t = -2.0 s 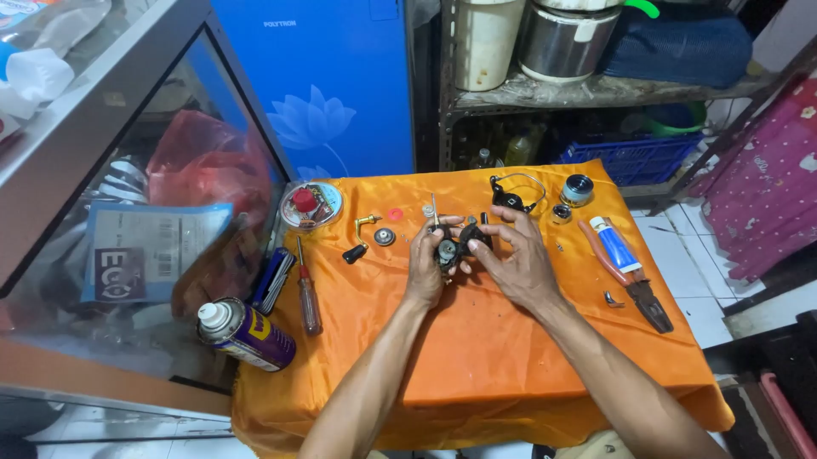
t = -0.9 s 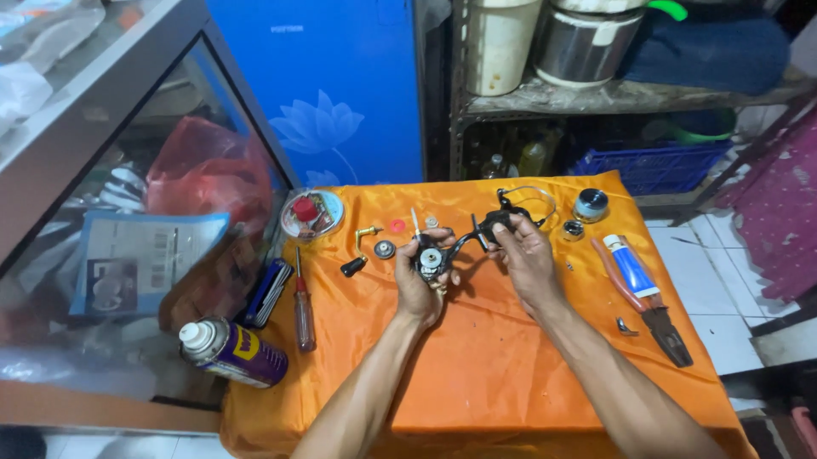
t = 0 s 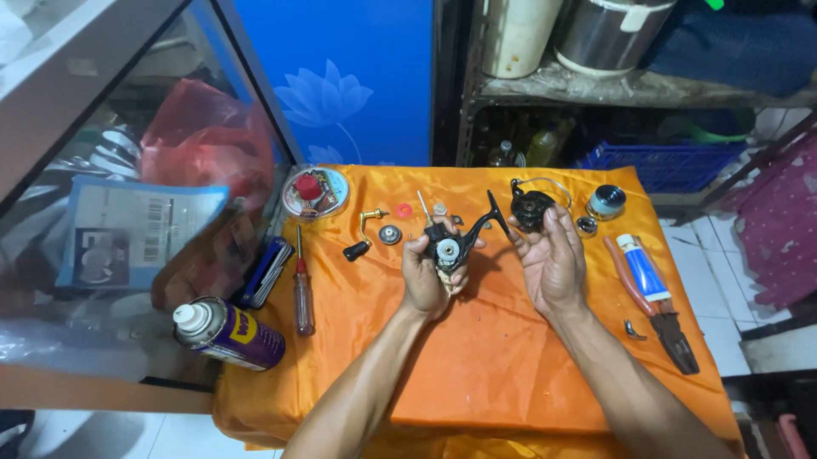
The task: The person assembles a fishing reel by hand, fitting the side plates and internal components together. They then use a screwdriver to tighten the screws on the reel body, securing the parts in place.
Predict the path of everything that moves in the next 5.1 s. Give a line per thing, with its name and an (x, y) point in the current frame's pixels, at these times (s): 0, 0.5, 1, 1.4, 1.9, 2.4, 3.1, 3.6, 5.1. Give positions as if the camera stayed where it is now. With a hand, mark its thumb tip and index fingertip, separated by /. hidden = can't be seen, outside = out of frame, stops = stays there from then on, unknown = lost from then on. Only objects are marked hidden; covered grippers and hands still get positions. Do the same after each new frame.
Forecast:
black reel side plate with gold ring: (532, 213) (539, 213) (525, 221) (515, 226) (500, 234) (497, 233) stops
left hand: (419, 235)/(448, 228) (416, 238)/(450, 223) (412, 225)/(449, 226) (413, 223)/(460, 212) (407, 221)/(457, 201) (413, 219)/(464, 201) (419, 221)/(465, 201) (419, 221)/(468, 201) (428, 218)/(471, 206)
right hand: (552, 212)/(546, 205) (558, 215)/(556, 187) (545, 224)/(542, 193) (535, 230)/(526, 201) (521, 237)/(514, 214) (519, 236)/(516, 218) (511, 244)/(516, 230) (509, 244)/(504, 225) (500, 248)/(504, 223)

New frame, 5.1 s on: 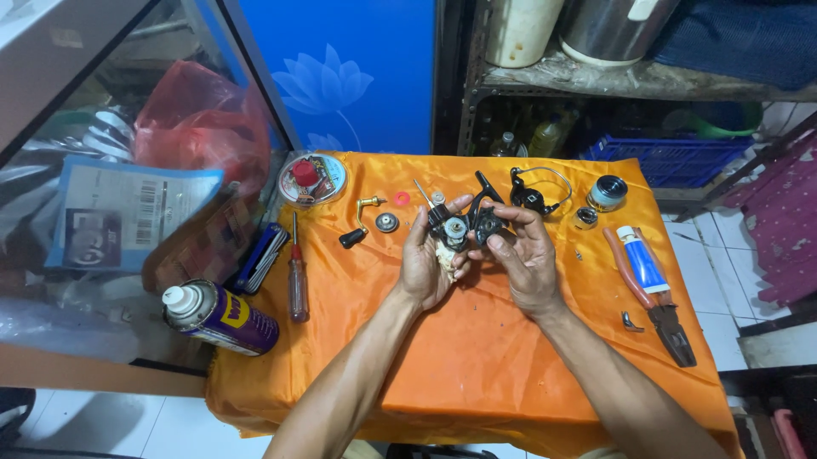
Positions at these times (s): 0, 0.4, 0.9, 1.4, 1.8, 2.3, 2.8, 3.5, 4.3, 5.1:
black reel side plate with gold ring: (488, 227) (493, 226) (507, 227) (491, 233) (491, 233) (471, 236) stops
left hand: (421, 205)/(466, 194) (421, 207)/(465, 201) (420, 219)/(457, 199) (420, 227)/(457, 198) (426, 234)/(460, 198) (448, 249)/(466, 208) (448, 251)/(466, 213) (447, 251)/(472, 212) (479, 256)/(471, 210) (457, 241)/(460, 220)
right hand: (493, 236)/(498, 210) (496, 238)/(502, 213) (507, 232)/(518, 210) (493, 242)/(496, 213) (484, 248)/(506, 207) (466, 254)/(495, 212) (462, 253)/(485, 214) (461, 255)/(498, 211) (468, 253)/(521, 201) (477, 245)/(468, 228)

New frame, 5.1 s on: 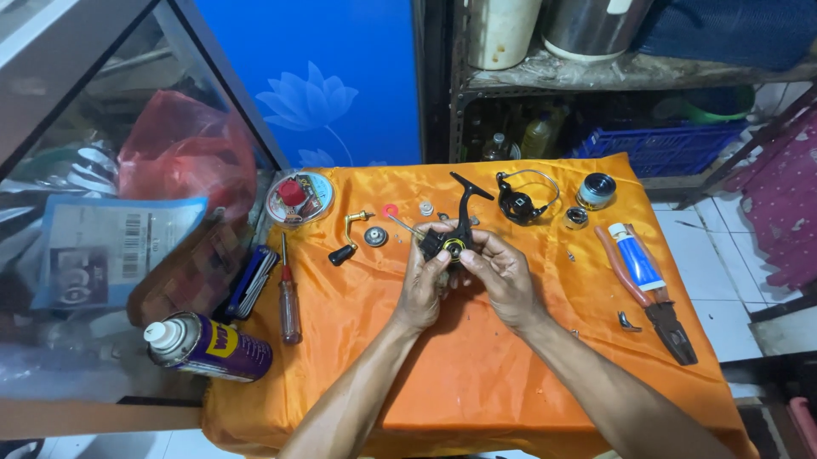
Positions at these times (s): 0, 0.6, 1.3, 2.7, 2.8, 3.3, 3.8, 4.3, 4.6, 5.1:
black fishing reel body: (451, 241) (454, 242) (457, 237) (455, 234) (455, 233) (451, 234) (457, 233) (467, 229) (467, 230) (468, 237)
black reel side plate with gold ring: (453, 249) (455, 250) (460, 243) (458, 243) (456, 242) (446, 244) (451, 243) (467, 235) (469, 236) (470, 247)
left hand: (441, 249)/(443, 227) (443, 245)/(449, 227) (456, 252)/(452, 227) (448, 243)/(448, 221) (446, 239)/(448, 221) (428, 230)/(445, 226) (436, 229)/(450, 225) (449, 233)/(460, 226) (467, 243)/(460, 215) (464, 251)/(462, 223)
right hand: (459, 252)/(450, 235) (464, 253)/(459, 242) (461, 253)/(462, 228) (469, 252)/(469, 221) (467, 249)/(469, 220) (450, 256)/(459, 224) (464, 249)/(471, 222) (467, 245)/(474, 214) (471, 250)/(476, 217) (470, 253)/(478, 223)

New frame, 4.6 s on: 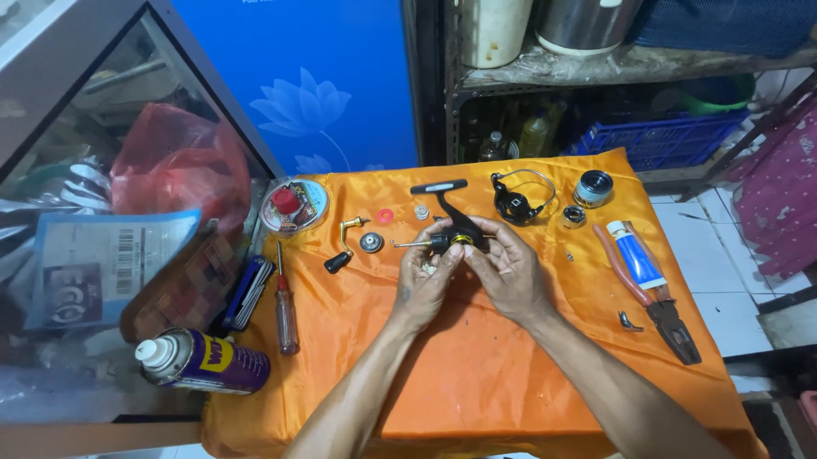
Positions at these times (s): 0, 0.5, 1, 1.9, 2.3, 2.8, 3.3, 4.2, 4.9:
black fishing reel body: (460, 233) (460, 241) (448, 242) (428, 277) (414, 279) (418, 284) (421, 280) (416, 276) (429, 267)
black reel side plate with gold ring: (462, 240) (462, 252) (439, 241) (435, 270) (423, 275) (426, 279) (427, 273) (425, 271) (434, 267)
left hand: (460, 248)/(452, 219) (457, 255)/(454, 227) (423, 233)/(453, 246) (388, 249)/(427, 259) (374, 246)/(415, 267) (387, 246)/(419, 271) (381, 245)/(422, 258) (368, 241)/(415, 257) (374, 234)/(417, 249)
right hand: (464, 254)/(468, 221) (462, 258)/(469, 227) (449, 262)/(463, 228) (435, 295)/(446, 267) (427, 297)/(433, 280) (425, 299)/(433, 278) (429, 295)/(428, 272) (430, 294)/(435, 279) (433, 285)/(439, 245)

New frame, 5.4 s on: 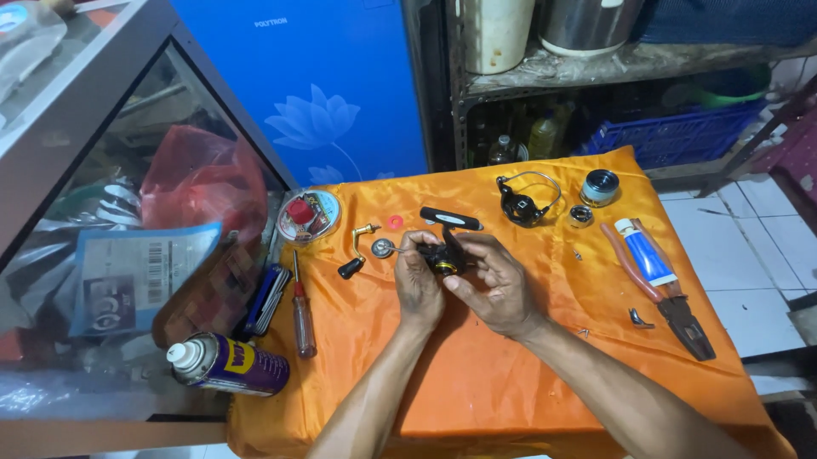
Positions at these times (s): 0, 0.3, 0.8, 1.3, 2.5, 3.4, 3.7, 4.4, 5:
black fishing reel body: (444, 255) (446, 263) (443, 265) (433, 257) (440, 251) (442, 259) (442, 256) (438, 244) (423, 240)
black reel side plate with gold ring: (444, 265) (446, 272) (442, 272) (436, 267) (438, 261) (454, 263) (452, 261) (438, 248) (423, 242)
left hand: (409, 259)/(446, 248) (415, 265)/(445, 250) (422, 279)/(441, 251) (408, 246)/(428, 251) (429, 243)/(435, 239) (483, 274)/(443, 230) (476, 259)/(434, 218) (413, 242)/(429, 217) (406, 226)/(404, 208)
right hand: (450, 277)/(455, 243) (447, 276)/(445, 272) (449, 273)/(447, 269) (453, 276)/(442, 245) (445, 271)/(452, 247) (468, 263)/(457, 235) (467, 257)/(456, 230) (441, 282)/(445, 284) (317, 381)/(299, 362)

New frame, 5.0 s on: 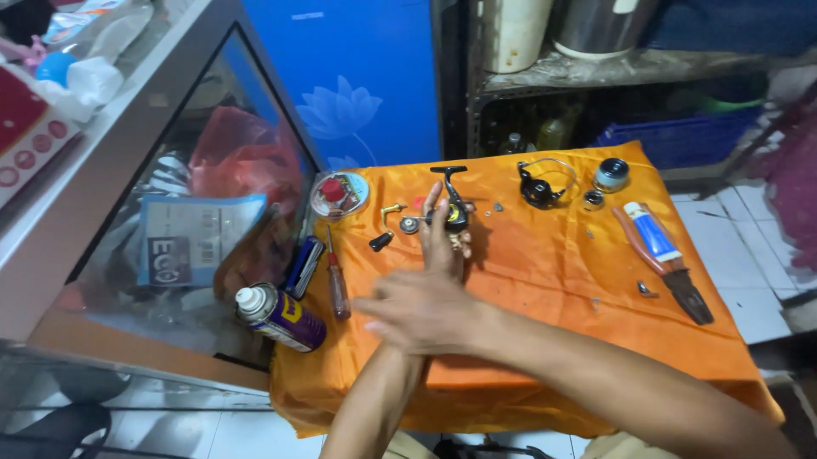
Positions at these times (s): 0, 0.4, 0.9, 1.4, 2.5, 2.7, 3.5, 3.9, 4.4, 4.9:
black fishing reel body: (452, 214) (463, 213) (467, 214) (451, 212) (457, 224) (451, 222) (430, 222) (443, 262) (481, 290) (476, 283)
black reel side plate with gold ring: (452, 217) (460, 211) (466, 211) (448, 209) (451, 219) (446, 220) (429, 219) (448, 263) (492, 294) (486, 288)
red-handled screwdriver: (336, 275) (336, 268) (352, 261) (524, 235) (563, 276) (540, 285) (535, 297) (549, 276) (588, 259) (633, 251)
left hand: (439, 200)/(434, 186) (443, 205)/(455, 199) (439, 202)/(466, 197) (451, 202)/(450, 192) (430, 200)/(462, 204) (430, 200)/(461, 204) (419, 208)/(430, 201) (451, 260)/(443, 232) (501, 300)/(494, 249) (497, 297)/(492, 243)
right hand: (369, 318)/(353, 303) (338, 320)/(332, 311) (355, 264)/(364, 265) (562, 290)/(532, 246) (560, 292)/(566, 279) (543, 303)/(547, 287) (544, 311)/(548, 296) (552, 290)/(561, 276) (584, 272)/(590, 261) (626, 257)/(623, 252)

